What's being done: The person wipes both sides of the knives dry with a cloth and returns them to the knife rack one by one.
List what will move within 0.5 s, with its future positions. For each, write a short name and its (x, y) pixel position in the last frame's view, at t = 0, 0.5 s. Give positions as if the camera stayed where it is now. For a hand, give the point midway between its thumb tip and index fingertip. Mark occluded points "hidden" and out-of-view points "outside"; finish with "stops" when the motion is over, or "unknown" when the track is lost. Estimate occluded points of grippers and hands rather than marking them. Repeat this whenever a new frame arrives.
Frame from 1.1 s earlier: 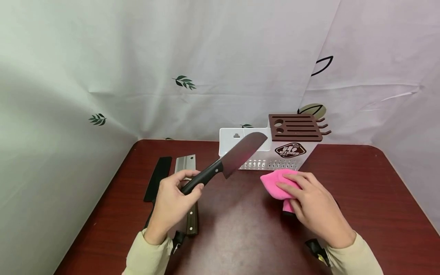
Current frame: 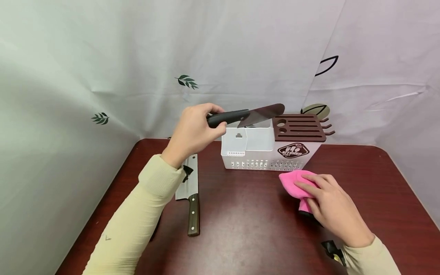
silver knife with riveted black handle: (247, 115) (258, 106)
left hand: (220, 120) (233, 105)

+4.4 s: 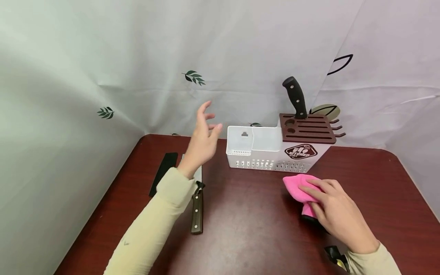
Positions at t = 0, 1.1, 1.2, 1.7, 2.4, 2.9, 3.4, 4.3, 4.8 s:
all-black cleaver: (161, 180) (161, 180) (161, 180) (161, 180) (163, 185) (162, 184) (162, 183) (178, 172) (205, 176)
left hand: (214, 111) (151, 182) (150, 189) (152, 210) (153, 215) (152, 212) (150, 208) (164, 208) (184, 216)

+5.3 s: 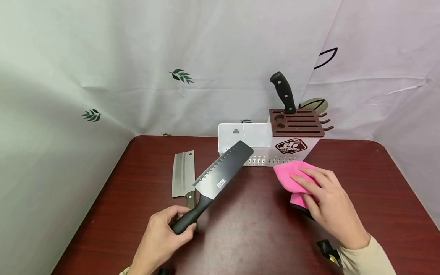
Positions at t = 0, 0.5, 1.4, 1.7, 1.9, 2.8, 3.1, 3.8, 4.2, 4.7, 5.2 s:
all-black cleaver: (212, 183) (234, 196) (236, 201) (228, 220) (228, 220) (243, 204) (246, 199) (242, 195) (241, 193) (238, 194) (235, 194)
pink cloth: (294, 177) (284, 182) (254, 199) (252, 199) (252, 199) (266, 186) (274, 183) (286, 180) (279, 185) (269, 193) (257, 196)
left hand: (188, 225) (207, 233) (220, 234) (221, 231) (222, 231) (221, 232) (220, 232) (215, 229) (214, 227) (215, 227) (218, 230)
right hand: (295, 185) (281, 193) (249, 218) (243, 222) (244, 220) (259, 199) (269, 193) (282, 190) (276, 198) (265, 207) (253, 212)

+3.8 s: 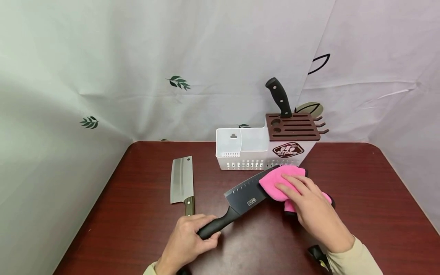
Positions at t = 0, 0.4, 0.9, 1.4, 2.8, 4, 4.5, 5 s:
pink cloth: (283, 183) (277, 188) (267, 196) (256, 200) (277, 184) (296, 182) (295, 181) (290, 181)
left hand: (214, 234) (213, 232) (214, 232) (218, 235) (219, 236) (215, 228) (213, 226) (214, 223)
right hand: (280, 193) (275, 201) (264, 211) (252, 215) (273, 192) (294, 190) (295, 189) (288, 193)

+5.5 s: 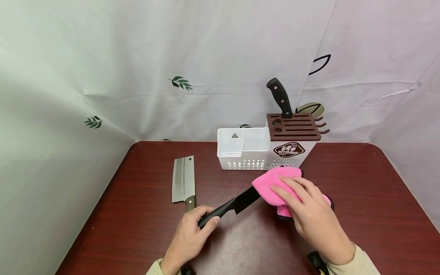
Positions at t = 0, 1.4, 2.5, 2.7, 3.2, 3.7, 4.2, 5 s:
all-black cleaver: (243, 201) (221, 214) (247, 204) (247, 204) (245, 201) (242, 198) (238, 196) (229, 205)
pink cloth: (278, 186) (250, 202) (278, 180) (280, 179) (282, 181) (277, 188) (268, 196) (258, 194)
right hand: (275, 197) (242, 223) (274, 190) (277, 188) (279, 191) (271, 203) (262, 212) (250, 211)

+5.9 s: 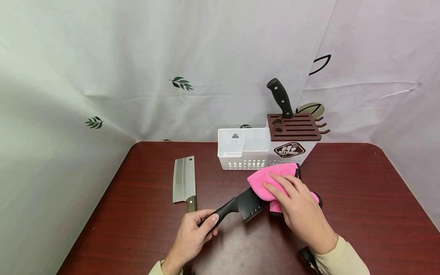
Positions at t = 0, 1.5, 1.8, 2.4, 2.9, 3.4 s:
all-black cleaver: (247, 204) (236, 190) (232, 188) (227, 167) (234, 129) (250, 106)
pink cloth: (274, 182) (295, 182) (299, 182) stops
left hand: (216, 221) (203, 210) (195, 202) (189, 170) (198, 120) (223, 90)
right hand: (268, 192) (293, 189) (297, 188) stops

